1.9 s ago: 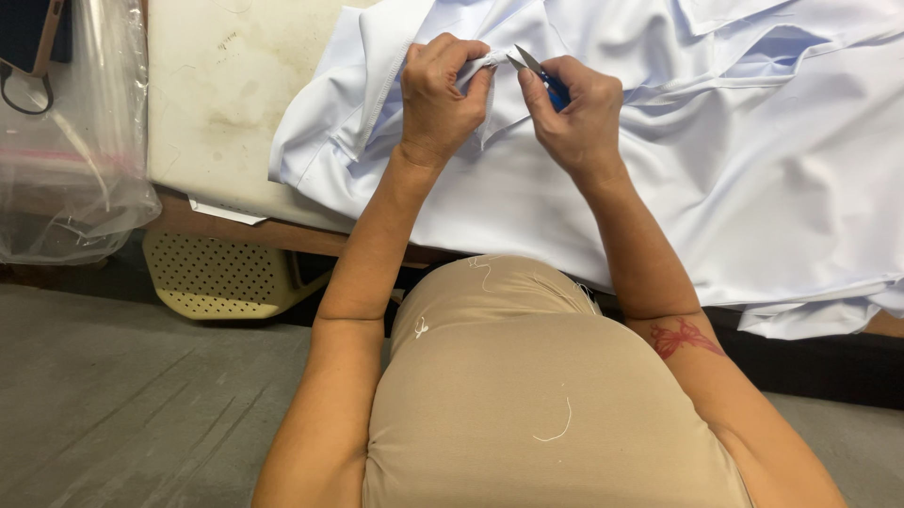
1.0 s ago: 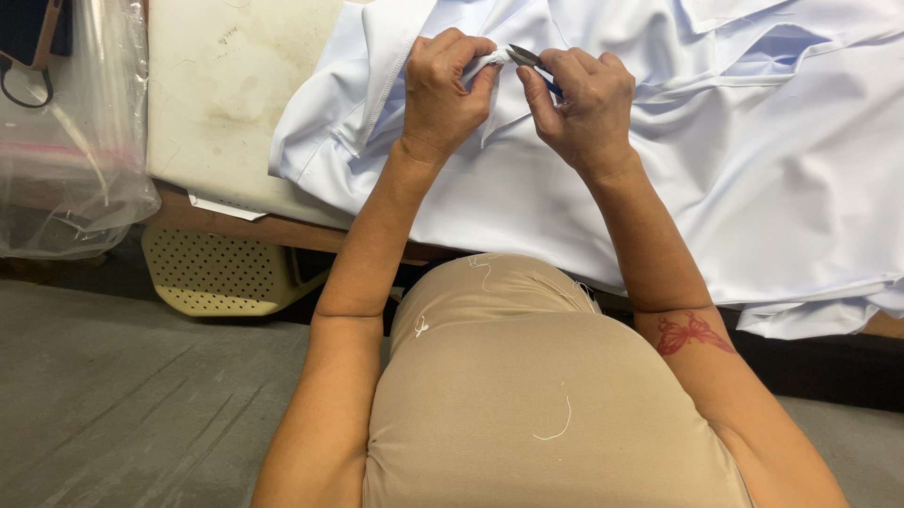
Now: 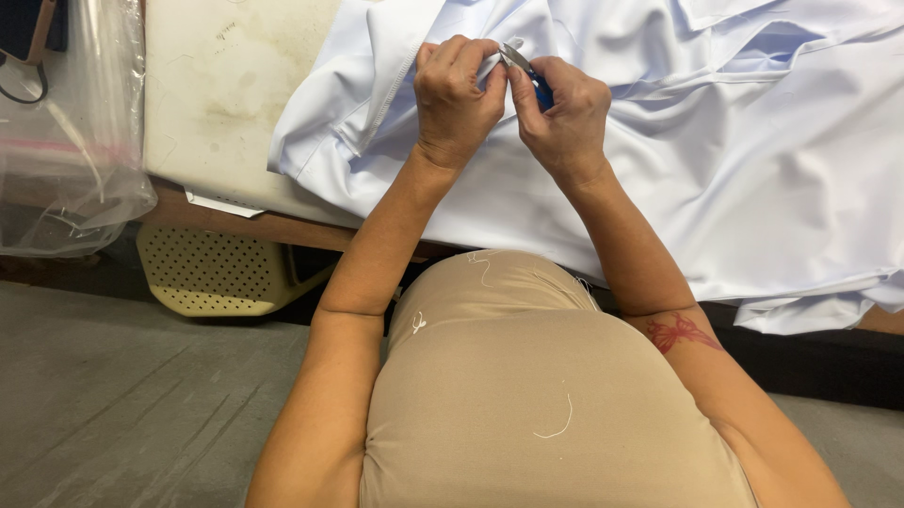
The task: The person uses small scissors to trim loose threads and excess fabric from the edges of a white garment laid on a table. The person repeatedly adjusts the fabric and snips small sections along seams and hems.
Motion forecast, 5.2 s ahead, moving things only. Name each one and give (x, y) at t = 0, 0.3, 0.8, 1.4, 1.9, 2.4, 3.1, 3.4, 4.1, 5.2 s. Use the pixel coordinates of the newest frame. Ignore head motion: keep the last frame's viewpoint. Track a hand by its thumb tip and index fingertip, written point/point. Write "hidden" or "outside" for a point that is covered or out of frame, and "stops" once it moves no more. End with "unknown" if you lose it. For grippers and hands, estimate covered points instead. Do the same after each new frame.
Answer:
blue-handled thread snips: (531, 75) (537, 76) (541, 68) (530, 64) (531, 62) (525, 62) (522, 62) (540, 19) (526, 43) (552, 78)
white shirt: (641, 145) (640, 146) (639, 146) (640, 146) (638, 146) (641, 146) (638, 145) (636, 144) (629, 141) (665, 155)
left hand: (499, 60)/(497, 52) (502, 61)/(498, 56) (504, 54)/(499, 50) (501, 53)/(494, 49) (500, 53)/(495, 51) (502, 55)/(495, 49) (502, 59)/(496, 52) (478, 31)/(483, 26) (482, 151)/(467, 119) (519, 94)/(514, 86)
right hand: (513, 65)/(524, 77) (518, 59)/(525, 73) (525, 55)/(539, 72) (509, 66)/(527, 65) (510, 58)/(527, 64) (510, 60)/(527, 61) (507, 63)/(524, 64) (536, 34)/(533, 44) (506, 41)/(511, 46) (533, 84)/(537, 74)

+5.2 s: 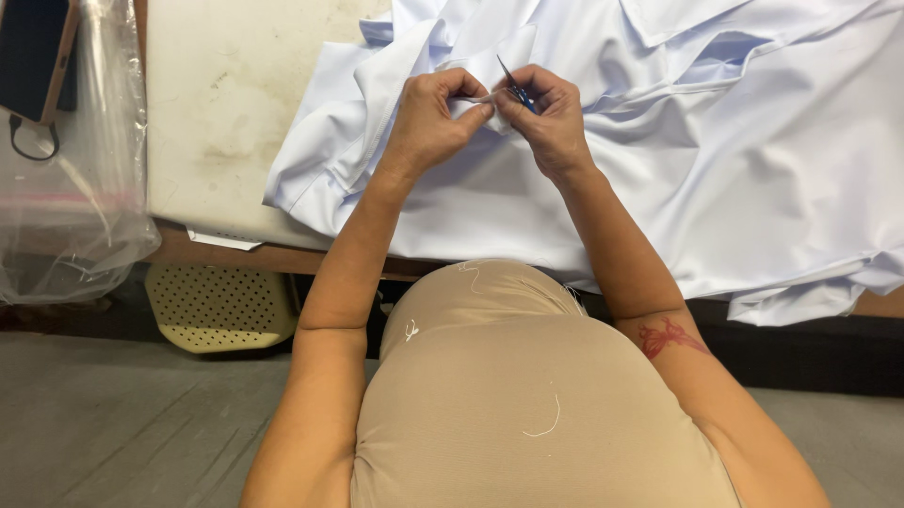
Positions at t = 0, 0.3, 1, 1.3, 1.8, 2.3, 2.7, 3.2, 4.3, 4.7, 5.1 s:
blue-handled thread snips: (517, 89) (558, 51) (499, 88) (506, 78) (514, 93) (517, 65) (543, 41) (498, 80) (507, 68) (500, 72) (524, 40)
left hand: (488, 106)/(482, 99) (485, 103)/(481, 100) (481, 98)/(486, 86) (480, 95)/(484, 84) (478, 92)/(482, 81) (480, 89)/(482, 83) (477, 83)/(477, 82) (472, 79)/(478, 74) (466, 76)/(476, 72) (465, 74)/(477, 76) (472, 92)/(478, 87)
right hand: (500, 96)/(503, 86) (549, 56)/(539, 69) (510, 82)/(502, 117) (506, 80)/(510, 103) (495, 87)/(509, 101) (509, 74)/(504, 80) (529, 49)/(524, 69) (499, 78)/(502, 100) (494, 72)/(503, 81) (487, 80)/(495, 88) (524, 41)/(521, 59)

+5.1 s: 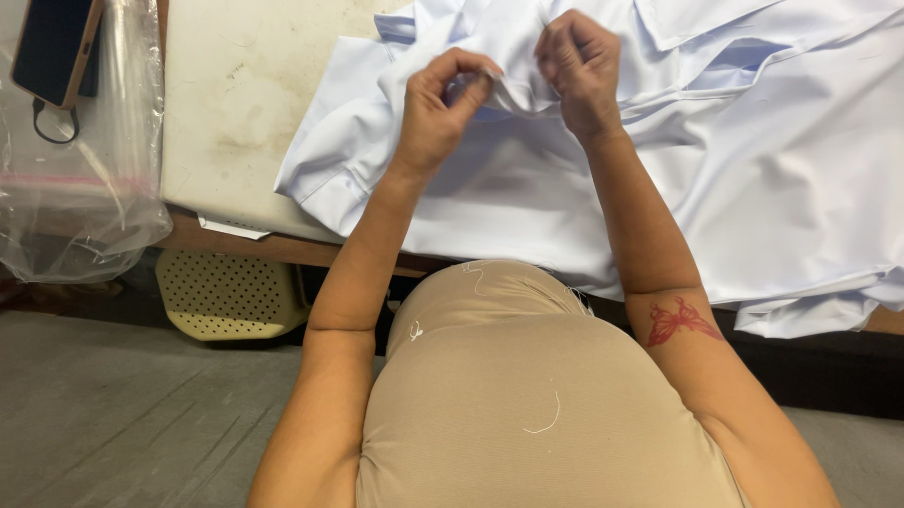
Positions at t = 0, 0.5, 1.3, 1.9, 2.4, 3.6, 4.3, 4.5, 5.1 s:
blue-handled thread snips: (548, 32) (576, 36) (481, 78) (511, 46) (503, 76) (494, 79) (535, 28) (505, 76) (505, 77)
left hand: (492, 85)/(499, 80) (434, 109)/(413, 78) (454, 88)/(431, 43) (455, 84)/(448, 52) (458, 84)/(453, 52) (457, 83)/(454, 57) (454, 76)/(440, 49) (450, 73)/(453, 61) (444, 70)/(446, 62)
right hand: (548, 34)/(543, 52) (560, 20)/(566, 28) (455, 80)/(461, 72) (476, 55)/(481, 47) (477, 74)/(497, 78) (471, 78)/(495, 80) (507, 10)/(502, 26) (481, 71)/(502, 81) (480, 71)/(495, 81)

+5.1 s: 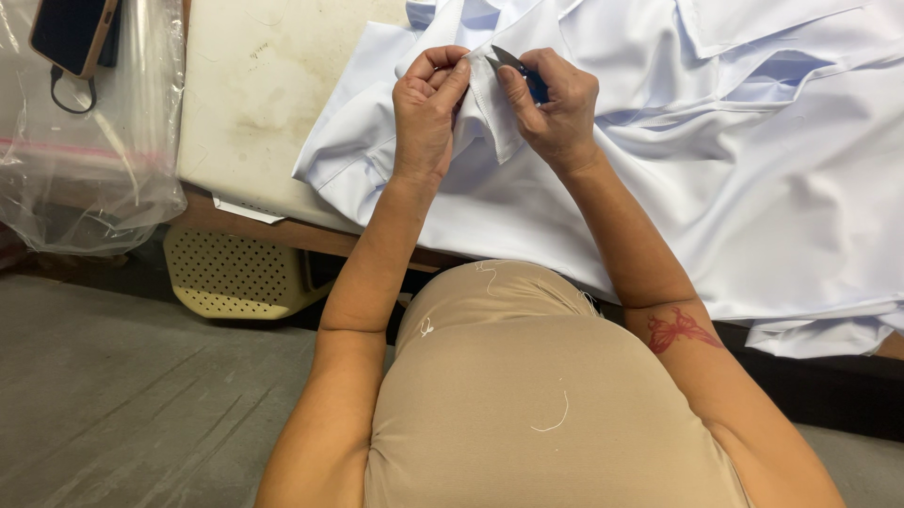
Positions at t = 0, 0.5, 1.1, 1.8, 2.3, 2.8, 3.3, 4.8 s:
blue-handled thread snips: (525, 73) (562, 55) (628, 36) (557, 86) (509, 96) (503, 155) (504, 149) (511, 121)
white shirt: (661, 157) (665, 156) (678, 140) (641, 132) (646, 137) (636, 139) (644, 139) (664, 145)
left hand: (464, 62)/(467, 54) (461, 58)/(457, 45) (423, 51)/(427, 38) (459, 112)/(446, 107) (457, 125)/(461, 136) (470, 119)/(470, 129) (472, 128)/(470, 137) (488, 96)/(483, 101)
right hand: (502, 65)/(515, 76) (526, 41)/(540, 37) (602, 17)/(609, 33) (532, 90)/(533, 98) (513, 96)/(504, 120) (503, 134)/(492, 164) (502, 128)/(494, 159) (505, 123)/(526, 133)

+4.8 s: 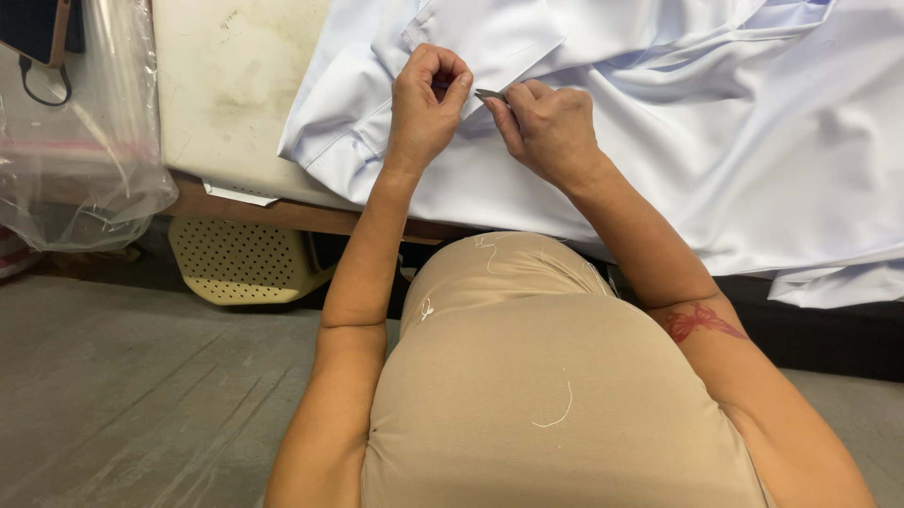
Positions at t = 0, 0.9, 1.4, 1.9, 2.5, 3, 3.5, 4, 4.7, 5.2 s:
blue-handled thread snips: (496, 96) (567, 18) (526, 76) (511, 100) (526, 101) (542, 53) (519, 76) (545, 52) outside outside
white shirt: (661, 109) (646, 103) (641, 96) (646, 103) (668, 100) (653, 78) (621, 79) (608, 97) (613, 95) (625, 94)
left hand: (469, 72)/(464, 77) (427, 73)/(414, 34) (475, 81)/(438, 39) (469, 76)/(459, 40) (495, 72)/(488, 38) (489, 77)/(465, 33) (343, 24)/(337, 12) (341, 35)/(335, 4) (259, 25)/(274, 24) (479, 26)/outside
right hand: (489, 99)/(512, 108) (566, 27)/outside (510, 73)/(513, 74) (493, 94)/(503, 92) (515, 95)/(523, 94) (526, 48)/(543, 53) (491, 75)/(510, 66) (520, 51)/(531, 51) outside/(538, 5) (497, 8)/(502, 16)

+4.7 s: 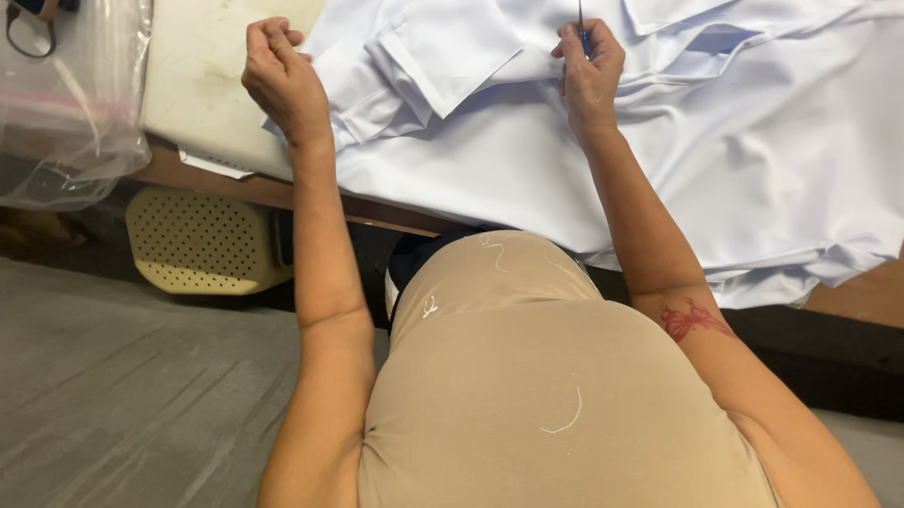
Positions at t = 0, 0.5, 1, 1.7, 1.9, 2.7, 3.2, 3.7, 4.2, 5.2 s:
blue-handled thread snips: (583, 34) (545, 28) (541, 91) (528, 91) (533, 81) (506, 111) (507, 104) (504, 106) (538, 52) (574, 61)
left hand: (294, 16)/(307, 17) (504, 48)/(516, 23) (494, 79)/(505, 79) (491, 83)/(504, 78) (488, 87)/(496, 75) (473, 106)/(484, 108) (467, 102)/(478, 104) (465, 98)/(472, 100) (379, 90)/(371, 75) (515, 119)/(521, 94)
right hand: (563, 29)/(559, 38) (522, 35)/(524, 42) (522, 89)/(537, 86) (507, 84)/(517, 89) (519, 81)/(518, 95) (513, 115)/(515, 138) (516, 110)/(517, 133) (516, 105)/(519, 128) (543, 56)/(533, 88) (531, 64)/(531, 68)

